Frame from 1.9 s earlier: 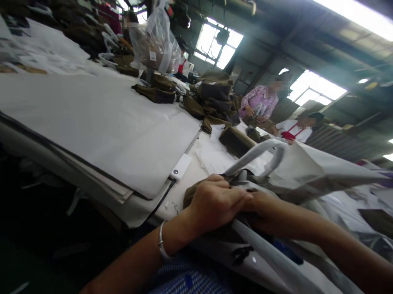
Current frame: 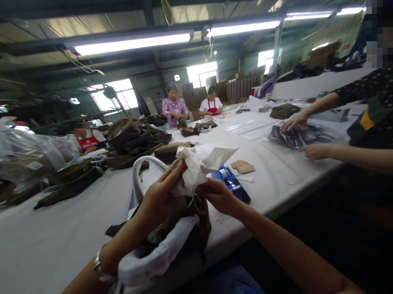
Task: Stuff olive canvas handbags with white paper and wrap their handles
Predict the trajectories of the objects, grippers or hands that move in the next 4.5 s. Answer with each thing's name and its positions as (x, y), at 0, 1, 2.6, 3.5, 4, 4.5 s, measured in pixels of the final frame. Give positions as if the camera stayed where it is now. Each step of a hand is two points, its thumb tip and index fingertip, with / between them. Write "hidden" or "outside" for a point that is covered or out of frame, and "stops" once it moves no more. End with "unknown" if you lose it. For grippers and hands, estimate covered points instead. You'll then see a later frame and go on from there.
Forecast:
olive canvas handbag with wrapped handles: (169, 237) (171, 216) (162, 239) (159, 243) (148, 247) (147, 235)
white stuffing paper: (193, 170) (163, 195) hidden (158, 242) hidden hidden
left hand: (177, 190)/(184, 160) (184, 220)/(188, 214) unknown
right hand: (198, 187)/(188, 188) (189, 215)/(191, 214) (200, 202)/(200, 197) (194, 192)/(193, 194) (192, 185)/(193, 184) (193, 176)/(197, 174)

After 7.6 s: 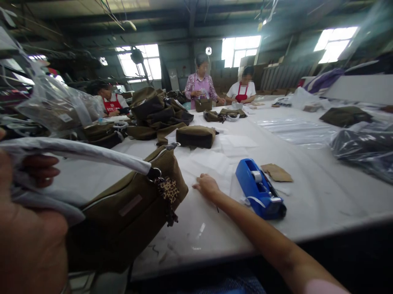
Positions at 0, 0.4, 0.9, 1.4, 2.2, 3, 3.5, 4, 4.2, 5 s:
olive canvas handbag with wrapped handles: hidden hidden (181, 205) (178, 210) (178, 212) (177, 215) (173, 216) (173, 215) (173, 217) (176, 226)
white serrated paper strip: (191, 180) (199, 187) (224, 209) (200, 202) (195, 189) (202, 192) (189, 182) (186, 182) (187, 164) (186, 148)
right hand: (195, 185)/(197, 183) (196, 189)/(199, 190) (231, 206)/(223, 210) (208, 243)/(199, 244) (199, 198)/(198, 202) (196, 198)/(194, 185) (193, 192)/(186, 203) (188, 191)/(181, 202) (197, 185)/(197, 174) (189, 158)/(186, 160)

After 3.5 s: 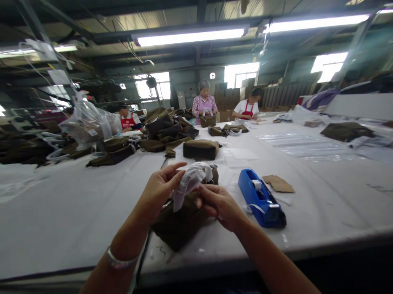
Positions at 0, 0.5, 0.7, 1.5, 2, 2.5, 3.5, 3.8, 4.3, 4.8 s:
olive canvas handbag with wrapped handles: (181, 214) (181, 213) (182, 215) (184, 218) (184, 219) (184, 218) (189, 197) (190, 198) (183, 197) (183, 197)
white serrated paper strip: (195, 183) (192, 184) (194, 168) (192, 156) (194, 167) (192, 168) (188, 158) (180, 167) (178, 180) (178, 180)
left hand: (188, 170)/(186, 163) (185, 173)/(188, 168) (182, 159)/(182, 157) (196, 151)/(197, 148) (197, 163)/(200, 159) (198, 159)/(193, 145) (187, 164)/(193, 154) (182, 187)/(186, 171) (218, 228)/(226, 224) (217, 230)/(225, 227)
right hand: (199, 185)/(193, 196) (195, 186)/(189, 198) (201, 178)/(202, 173) (197, 158)/(194, 162) (194, 160)/(202, 156) (197, 164)/(191, 165) (243, 222)/(236, 216) (240, 220)/(239, 223) (242, 223)/(240, 224) (242, 223)/(241, 226)

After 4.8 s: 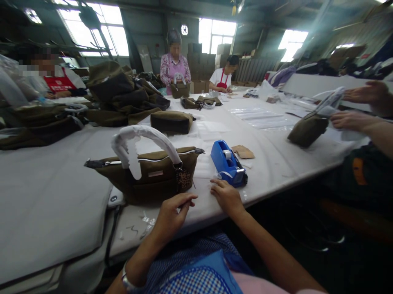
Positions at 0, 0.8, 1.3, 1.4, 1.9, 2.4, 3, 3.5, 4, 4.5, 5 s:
thin plastic tag loop: hidden (231, 172) (193, 186) (192, 174) (185, 171) (185, 173) (180, 165) (178, 166) (187, 166) (187, 168) (186, 169)
left hand: (190, 202)/(198, 197) (187, 200)/(192, 202) (186, 190)/(188, 189) (174, 180)/(174, 176) (173, 177)/(174, 170) (175, 177)/(175, 170) (171, 168)/(176, 163) (168, 168)/(172, 165) (165, 166)/(165, 165) (183, 172)/(187, 166) (183, 173)/(185, 168)
right hand: (213, 190)/(212, 192) (231, 175)/(227, 175) (201, 185)/(197, 186) (204, 176)/(200, 175) (197, 171)/(191, 170) (194, 173)/(190, 173) (186, 169)/(182, 169) (186, 169)/(182, 167) (200, 167)/(200, 163) (192, 171)/(189, 170) (189, 172)/(190, 169)

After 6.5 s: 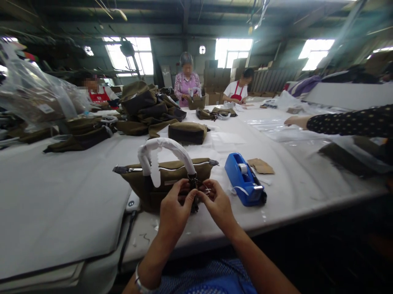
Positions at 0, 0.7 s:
right hand: (198, 193)/(203, 185) (219, 168)/(217, 166)

